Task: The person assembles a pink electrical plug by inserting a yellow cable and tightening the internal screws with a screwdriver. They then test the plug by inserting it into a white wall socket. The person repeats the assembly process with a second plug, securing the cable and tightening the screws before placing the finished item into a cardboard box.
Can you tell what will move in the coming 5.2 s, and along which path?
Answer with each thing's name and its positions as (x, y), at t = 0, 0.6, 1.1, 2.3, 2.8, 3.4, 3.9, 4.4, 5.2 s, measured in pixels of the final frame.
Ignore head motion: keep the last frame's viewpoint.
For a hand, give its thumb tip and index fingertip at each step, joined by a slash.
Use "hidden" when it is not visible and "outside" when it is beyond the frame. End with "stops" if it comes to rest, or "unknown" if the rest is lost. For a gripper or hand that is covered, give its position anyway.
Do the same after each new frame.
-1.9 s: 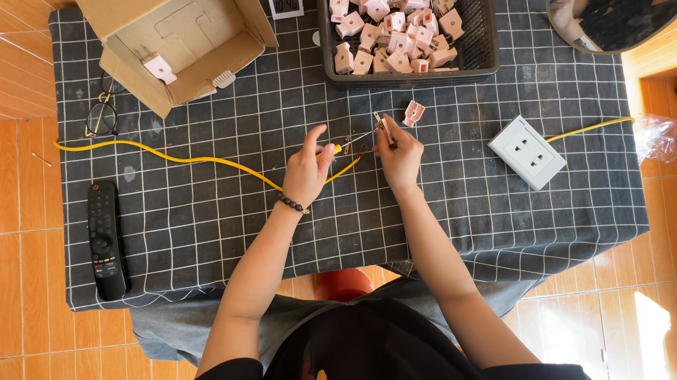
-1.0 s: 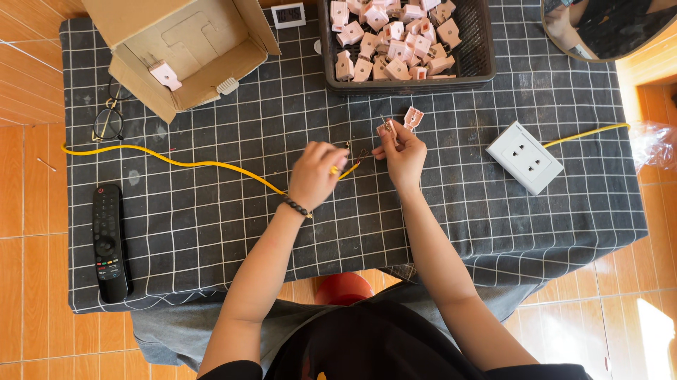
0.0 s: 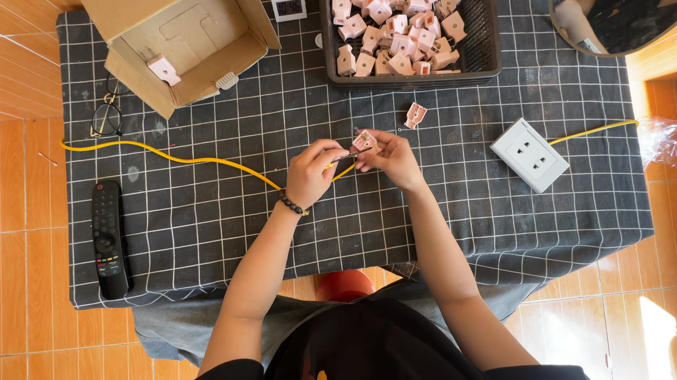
yellow-handled screwdriver: (333, 164) (341, 165) hidden (331, 146) (334, 150) (334, 152) (333, 148) (336, 147) (338, 143)
pink plug body with prongs: (364, 141) (359, 153) (360, 151) (390, 125) (384, 128) stops
left hand: (334, 157)/(344, 155) (335, 156)/(346, 159) (334, 152)/(344, 141) (331, 150)/(332, 140) (333, 151)/(334, 148) (334, 151)/(334, 148) (330, 150)/(333, 139) (330, 149)/(335, 133) (332, 150)/(340, 141)
right hand: (357, 155)/(357, 133) (351, 166)/(348, 146) (354, 156)/(351, 147) (384, 125)/(391, 113) (379, 130)/(387, 117) (378, 131)/(387, 118) (377, 135)/(381, 123) stops

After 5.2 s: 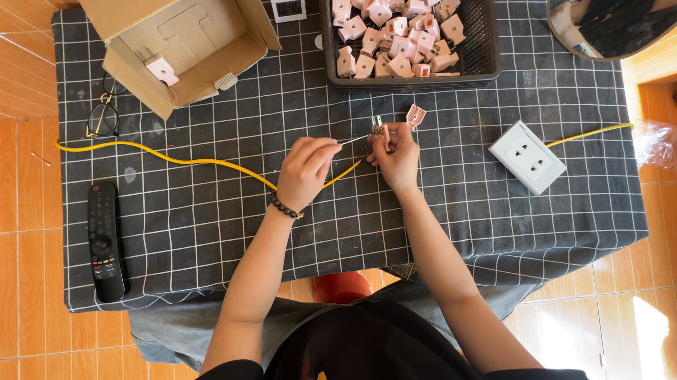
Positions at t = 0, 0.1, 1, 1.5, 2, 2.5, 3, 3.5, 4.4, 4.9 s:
yellow-handled screwdriver: (338, 145) (335, 148) (333, 147) (323, 143) (311, 139) (305, 142) stops
pink plug body with prongs: (382, 133) (380, 133) (385, 129) (416, 123) (364, 139) (384, 135) (379, 136) (368, 142) (357, 151) (367, 145)
pink plug cover half: (415, 115) (415, 115) (415, 115) (419, 113) (361, 127) (351, 133) (340, 144) (349, 146) (344, 153) (349, 146)
left hand: (332, 152)/(340, 143) (332, 152)/(337, 141) (326, 148)/(333, 140) (317, 140)/(320, 134) (309, 141)/(312, 134) (363, 168)/(362, 141) (342, 154)/(348, 142) (337, 153)/(345, 146) (333, 150)/(334, 137) (346, 162)/(348, 132)
right hand: (376, 136)/(381, 126) (375, 136)/(380, 127) (380, 132)/(385, 124) (410, 120)/(419, 118) (360, 146)/(366, 139) (377, 130)/(380, 126) (371, 133)/(373, 132) (361, 144)/(363, 141) (355, 149)/(349, 145) (364, 141)/(360, 137)

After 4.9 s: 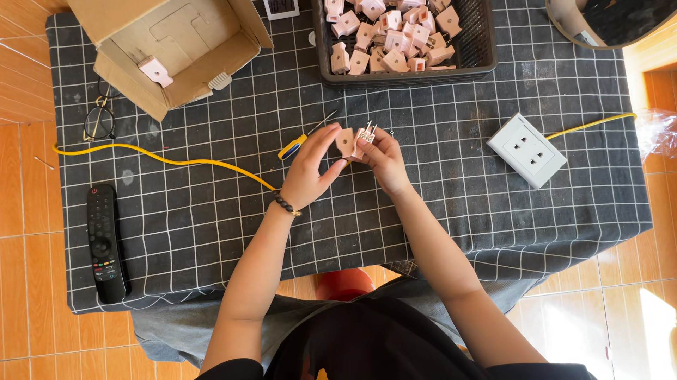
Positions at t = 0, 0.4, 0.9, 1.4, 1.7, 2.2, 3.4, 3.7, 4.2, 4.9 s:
pink plug body with prongs: (363, 141) (359, 144) (346, 155) (346, 156) (346, 155) (347, 153) (314, 141) (319, 147) (324, 148) (338, 162)
pink plug cover half: (345, 142) (336, 147) (342, 157) (344, 154) (344, 153) (346, 151) (314, 141) (319, 147) (324, 148) (336, 162)
left hand: (342, 159)/(343, 129) (343, 162)/(337, 135) (347, 168)/(344, 149) (347, 171)/(349, 153) (349, 170)/(352, 153) (350, 169)/(352, 152) (305, 132)/(307, 132) (313, 132)/(314, 132) (319, 139)/(319, 136) (334, 149)/(335, 150)
right hand: (360, 137)/(355, 133) (354, 140)/(351, 138) (349, 149)/(336, 146) (341, 162)/(337, 147) (340, 162)/(338, 146) (339, 160)/(338, 145) (389, 131)/(391, 124) (390, 133)/(393, 126) (381, 133)/(384, 133) (345, 157)/(346, 128)

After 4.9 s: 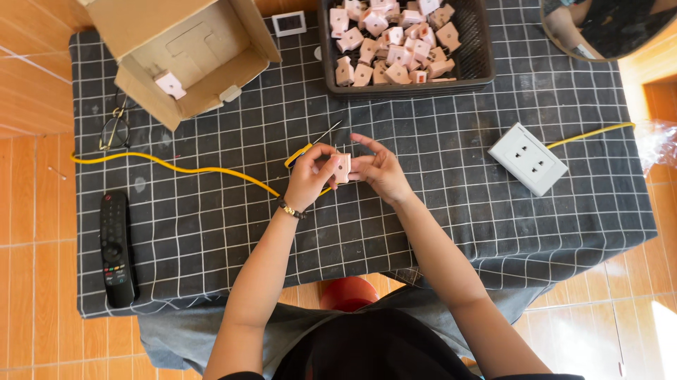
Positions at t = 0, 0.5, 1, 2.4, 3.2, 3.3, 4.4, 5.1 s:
yellow-handled screwdriver: (307, 149) (307, 149) (307, 149) (319, 148) (335, 157) stops
pink plug body with prongs: (343, 168) (344, 163) (356, 151) (386, 128) (382, 129) (381, 130) (383, 133) (382, 135)
pink plug cover half: (342, 168) (344, 163) (356, 151) (386, 128) (382, 129) (381, 130) stops
left hand: (339, 155)/(341, 157) (344, 154)/(338, 150) (342, 155)/(337, 146) (310, 146)/(311, 141) (338, 160)/(337, 154) (338, 160)/(337, 155) (336, 156)/(337, 156) (337, 156)/(334, 141)
right hand: (350, 164)/(350, 136) (341, 172)/(353, 126) (350, 155)/(367, 135) (383, 132)/(394, 117) (376, 136)/(391, 117) (376, 136)/(392, 117) (374, 142)/(387, 124) (375, 143)/(387, 125)

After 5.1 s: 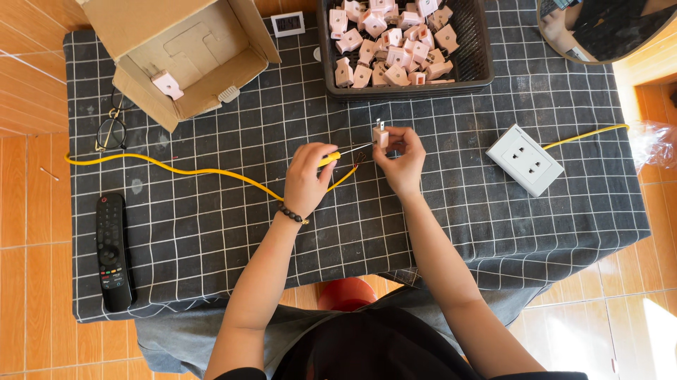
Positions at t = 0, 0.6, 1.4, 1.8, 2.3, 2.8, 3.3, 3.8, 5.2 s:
yellow-handled screwdriver: (334, 156) (332, 155) (330, 158) (332, 157) (333, 156) (332, 154) (334, 155) (336, 159) (347, 164)
left hand: (336, 158)/(333, 144) (337, 158)/(329, 141) (329, 154)/(323, 137) (329, 154)/(325, 137) (327, 153)/(327, 139) (328, 155)/(331, 143) (335, 161)/(332, 151) (339, 162)/(335, 154) (344, 160)/(350, 155)

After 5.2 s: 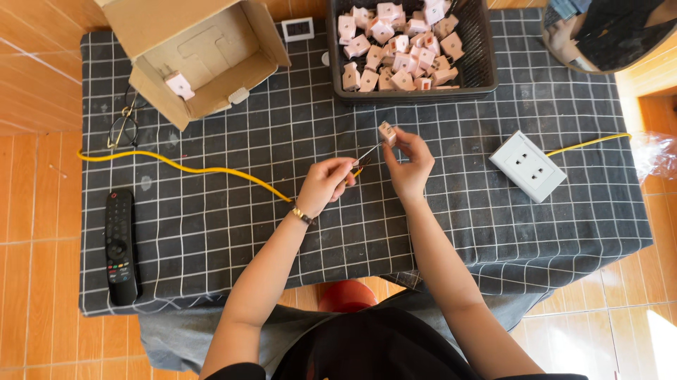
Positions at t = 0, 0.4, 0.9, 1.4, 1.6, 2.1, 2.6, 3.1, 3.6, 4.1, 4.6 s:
yellow-handled screwdriver: (352, 166) (350, 162) (331, 156) (325, 160) (325, 160) (325, 160) (325, 160) (325, 160) (325, 160) (327, 157) (320, 153)
pink plug body with prongs: (387, 133) (384, 136) (380, 141) (341, 158) (285, 107) (253, 40) stops
pink plug cover half: (386, 133) (383, 136) (380, 141) (341, 158) (285, 107) (253, 40) stops
pink electrical plug: hidden hidden hidden hidden (352, 75) (352, 75) (352, 75) (369, 81) (374, 62) (367, 143) (387, 132)
left hand: (349, 162)/(355, 157) (348, 168)/(357, 158) (337, 160)/(336, 148) (344, 161)/(338, 153) (288, 107)/(282, 105) (258, 25)/(256, 24) (247, 42)/(251, 27) (369, 60)/(377, 63) (366, 72)/(366, 61) (348, 163)/(346, 150) (306, 155)/(319, 144)
right hand: (381, 142)/(394, 127) (381, 147)/(390, 132) (375, 150)/(386, 137) (349, 168)/(355, 147) (356, 160)/(361, 143) (344, 170)/(341, 169) (344, 171)/(340, 170) (348, 170)/(343, 167) (363, 155)/(360, 142) (374, 146)/(365, 131) (398, 134)/(384, 120)

